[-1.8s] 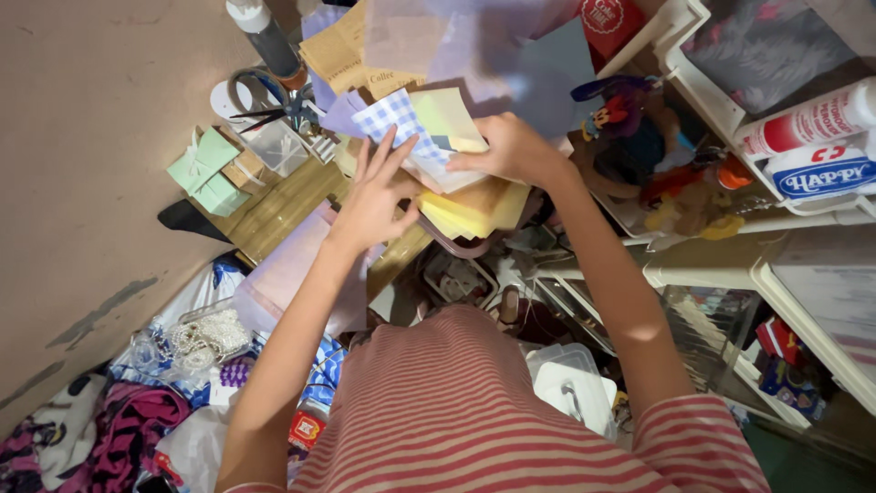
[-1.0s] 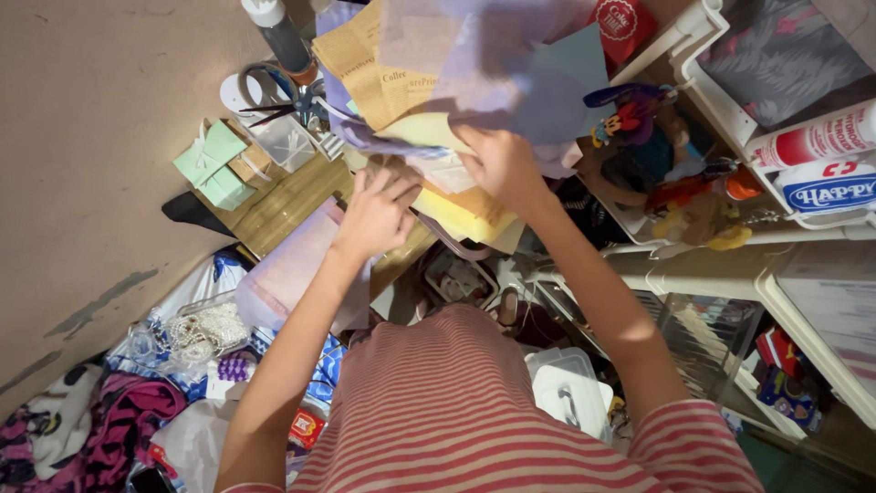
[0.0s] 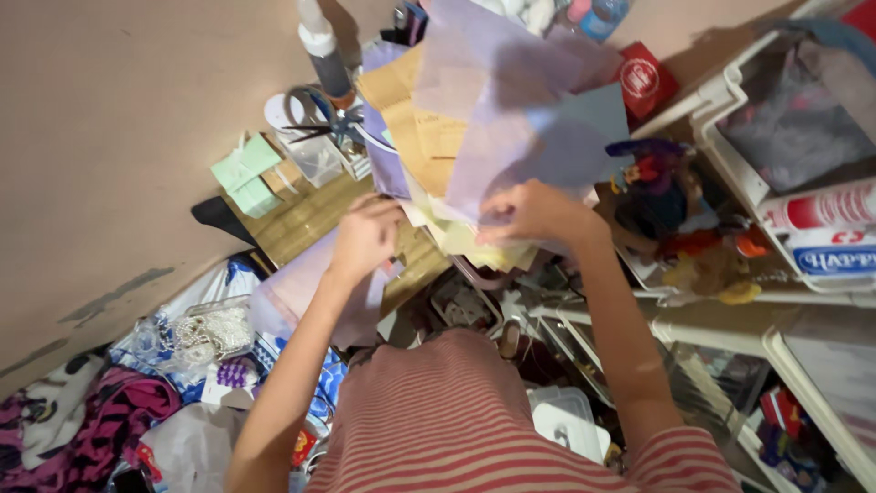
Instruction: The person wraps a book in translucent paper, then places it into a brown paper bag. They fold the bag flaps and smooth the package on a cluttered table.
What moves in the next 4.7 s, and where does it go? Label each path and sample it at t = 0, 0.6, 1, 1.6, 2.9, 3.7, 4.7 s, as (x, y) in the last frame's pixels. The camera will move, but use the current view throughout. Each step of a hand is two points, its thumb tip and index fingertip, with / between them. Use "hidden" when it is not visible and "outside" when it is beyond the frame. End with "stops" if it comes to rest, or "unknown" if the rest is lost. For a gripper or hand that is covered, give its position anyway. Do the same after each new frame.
brown kraft paper sheet: (413, 120) (424, 115) (382, 124) (350, 247) (328, 279) (267, 401) (284, 334)
printed brown kraft paper sheet: hidden hidden (455, 124) (404, 100) (351, 268) (293, 396) hidden
translucent lilac wrapping paper: (315, 290) (315, 290) (315, 290) (315, 290) (315, 290) (334, 282) (329, 285)
left hand: (392, 222)/(404, 210) (399, 105)/(388, 118) (316, 110)/(313, 111) (306, 248)/(302, 244) (286, 292)/(313, 273) (261, 420)/(245, 422) (344, 310)/(341, 315)
right hand: (486, 240)/(488, 210) (441, 163)/(447, 115) (463, 147)/(475, 106) (424, 188)/(416, 172) (342, 332)/(345, 318) (374, 266)/(360, 260) (342, 240)/(335, 232)

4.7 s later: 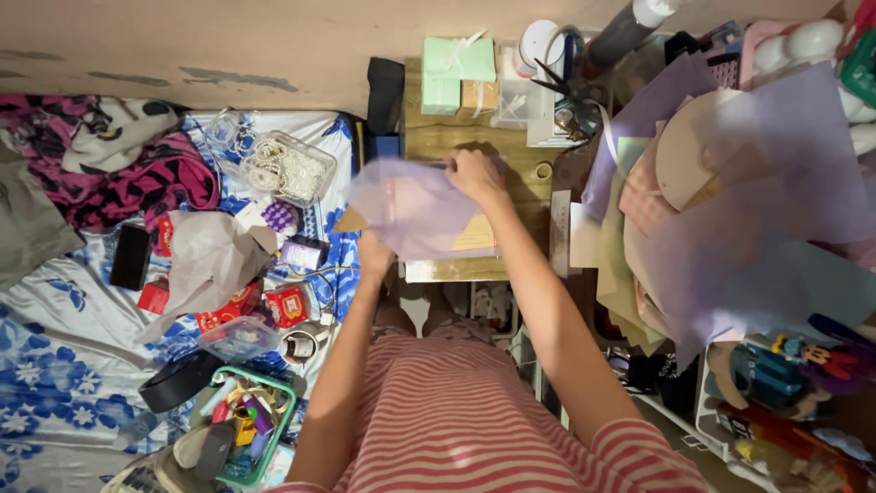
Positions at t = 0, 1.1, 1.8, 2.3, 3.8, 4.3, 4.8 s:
orange paperback book: hidden (447, 216) (448, 221) (450, 220) (424, 199) (439, 202) (444, 204)
brown kraft paper sheet: (353, 220) (360, 196) (358, 217) (366, 193) (346, 168) (359, 178) (352, 195)
brown kraft paper sheet: hidden (443, 208) (441, 215) (443, 215) (412, 195) (434, 200) (439, 202)
translucent lilac wrapping paper: (422, 208) (448, 262) (446, 285) (458, 295) (762, 206) (764, 181) (762, 173)
left hand: (401, 230)/(392, 230) (407, 231)/(393, 228) (402, 236)/(384, 251) (406, 222)/(394, 246) (381, 213)/(371, 226) (406, 222)/(393, 233) (388, 227)/(380, 235)
right hand: (450, 171)/(447, 159) (495, 255)/(520, 230) (489, 265)/(498, 263) (500, 266)/(496, 264) outside/(875, 254) (795, 242)/(867, 239) (422, 220)/(435, 180)

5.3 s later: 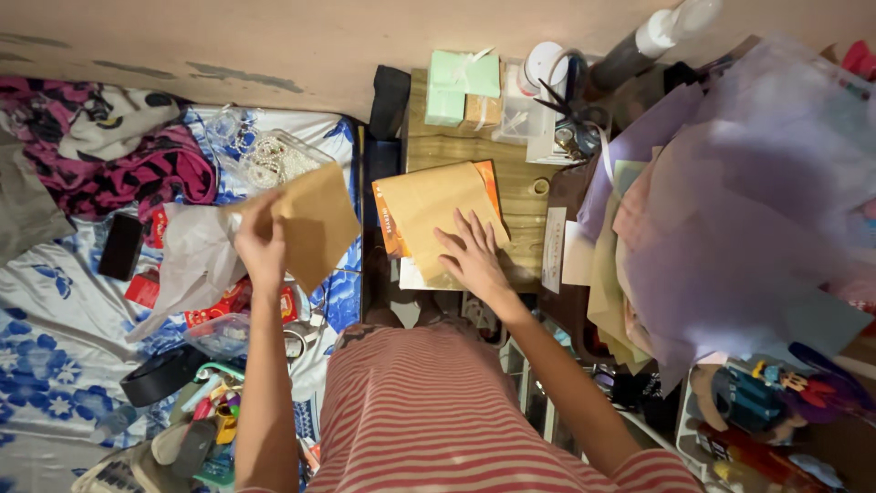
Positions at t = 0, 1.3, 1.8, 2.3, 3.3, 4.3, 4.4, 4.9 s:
orange paperback book: (438, 208) (438, 208) (438, 208) (438, 208) (437, 214) (498, 245) (506, 250) (468, 219)
brown kraft paper sheet: (304, 223) (399, 198) (392, 206) (401, 194) (385, 236) (400, 217) (421, 216) (434, 164)
printed brown kraft paper sheet: hidden (441, 238) (468, 259) (467, 310) (423, 339) (460, 372) (466, 381) (465, 342)
brown kraft paper sheet: (441, 219) (500, 221) (517, 246) (477, 289) (419, 311) (453, 321) (459, 330) (432, 308)
left hand: (277, 214)/(275, 191) (409, 180)/(405, 150) (364, 197)/(358, 191) (369, 184)/(363, 171) (364, 207)/(367, 201) (376, 194)/(379, 183) (395, 196)/(396, 185) (440, 188)/(438, 183)
right hand: (440, 259)/(435, 231) (487, 241)/(527, 212) (519, 286)/(525, 271) (508, 272)/(502, 269) (444, 292)/(439, 296) (503, 303)/(497, 309) (509, 315)/(501, 314) (478, 284)/(471, 274)

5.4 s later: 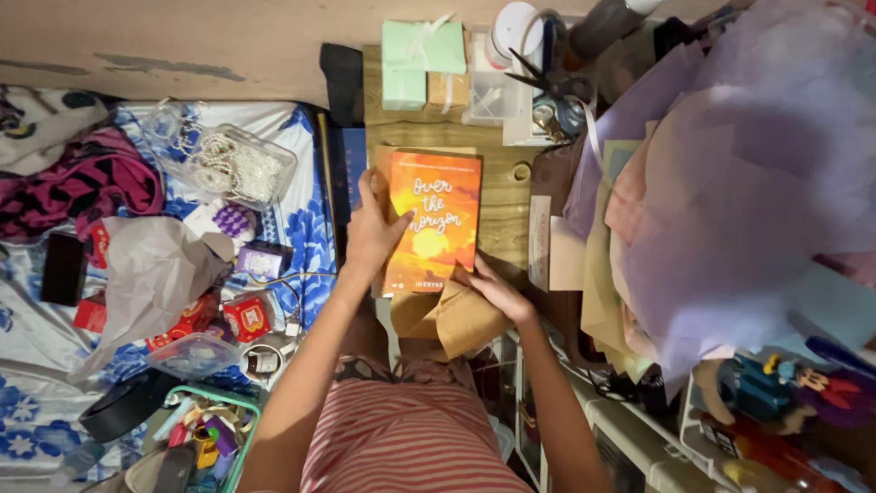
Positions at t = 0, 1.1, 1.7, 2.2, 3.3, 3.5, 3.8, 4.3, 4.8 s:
brown kraft paper sheet: (382, 171) (364, 171) (364, 171) (364, 171) hidden hidden hidden hidden hidden
printed brown kraft paper sheet: (468, 320) (456, 327) (449, 329) (452, 341) (456, 307) (452, 335) (446, 336) (471, 340) (452, 349)
brown kraft paper sheet: (415, 315) (442, 304) (427, 315) (437, 337) (420, 255) (431, 238) (432, 232) (427, 232) (416, 243)
left hand: (411, 216)/(369, 175) (411, 233)/(389, 188) (408, 228)/(385, 186) (419, 253)/(401, 211) (390, 180)/(351, 152) (392, 179)/(362, 154) (452, 224)/(451, 180) (459, 244)/(454, 184) (429, 224)/(428, 187)
right hand: (464, 274)/(465, 244) (459, 270)/(471, 241) (460, 273)/(472, 243) (473, 277)/(483, 256) (489, 268)/(485, 257) (449, 277)/(456, 241) (435, 273)/(448, 233) (471, 273)/(481, 239) (455, 276)/(471, 236)

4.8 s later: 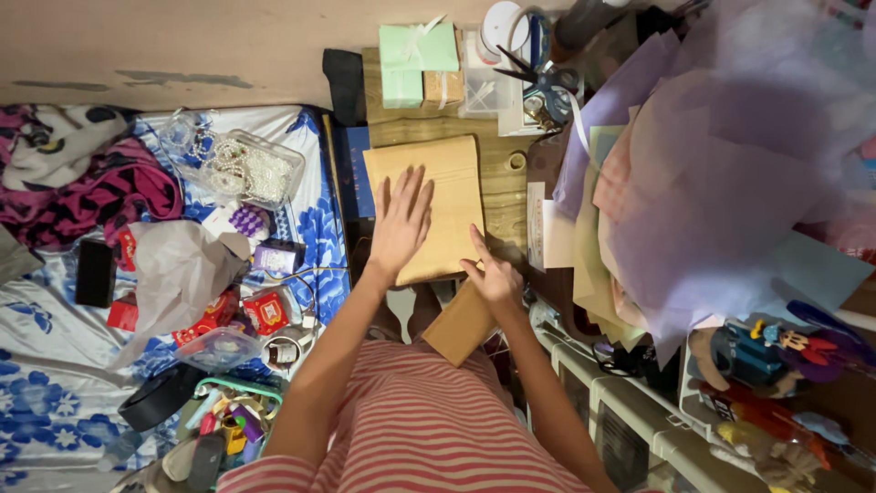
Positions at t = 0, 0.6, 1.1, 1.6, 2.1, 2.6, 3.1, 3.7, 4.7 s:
printed brown kraft paper sheet: (461, 323) (491, 337) (800, 161) (746, 107) outside stops
brown kraft paper sheet: (424, 210) (429, 216) (477, 202) stops
cream translucent paper sheet: hidden hidden hidden hidden (588, 230) (580, 241) (493, 217) (565, 230) (502, 252)
stack of assorted colored papers: (627, 199) (627, 199) (627, 199) (627, 199) (652, 210) (646, 210) (645, 214) (652, 225) (703, 202)
left hand: (435, 215)/(432, 180) (441, 259)/(433, 185) (446, 260)/(435, 182) (450, 242)/(435, 168) (562, 232)/(551, 236) (552, 227)/(547, 225) (438, 218)/(442, 195) (494, 229)/(518, 165) (459, 249)/(481, 201)
right hand: (461, 263)/(475, 225) (464, 269)/(466, 247) outside outside (641, 217)/(663, 191) (649, 231)/(652, 212) (561, 261)/(609, 206) (590, 287)/(596, 274) (671, 232)/(676, 220)

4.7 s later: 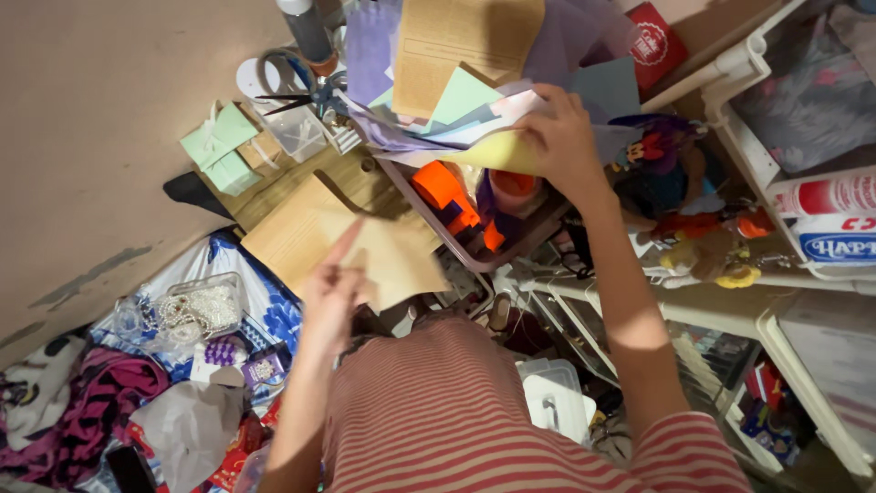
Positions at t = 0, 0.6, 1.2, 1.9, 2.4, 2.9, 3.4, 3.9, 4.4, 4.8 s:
cream translucent paper sheet: (381, 257) (450, 222) (457, 245) (458, 221) (453, 227) (455, 214) stops
cream translucent paper sheet: hidden hidden (474, 224) (510, 198) (527, 120) (504, 82) (519, 95) (320, 286) (343, 254) (343, 251)
pale yellow paper sheet: (500, 151) (501, 157) (471, 220) (496, 195) (506, 137) (508, 113) (451, 106) stops
stack of assorted colored papers: (472, 116) (473, 125) (490, 128) stops
left hand: (364, 274)/(358, 224) (445, 249)/(438, 213) (429, 221)/(445, 219) (451, 212)/(447, 188) (437, 229)/(438, 210) (373, 203)/(354, 183) (378, 136)/(376, 118) (313, 263)/(331, 243) (307, 278)/(268, 268) (300, 274)/(249, 269)
right hand: (525, 138)/(520, 127) (526, 147)/(514, 138) (490, 280)/(487, 251) (588, 183)/(588, 180) (659, 15)/(659, 15) (612, 11)/(605, 13) outside (250, 221)/(237, 209) (365, 170)/(369, 158) (342, 251)/(335, 214)

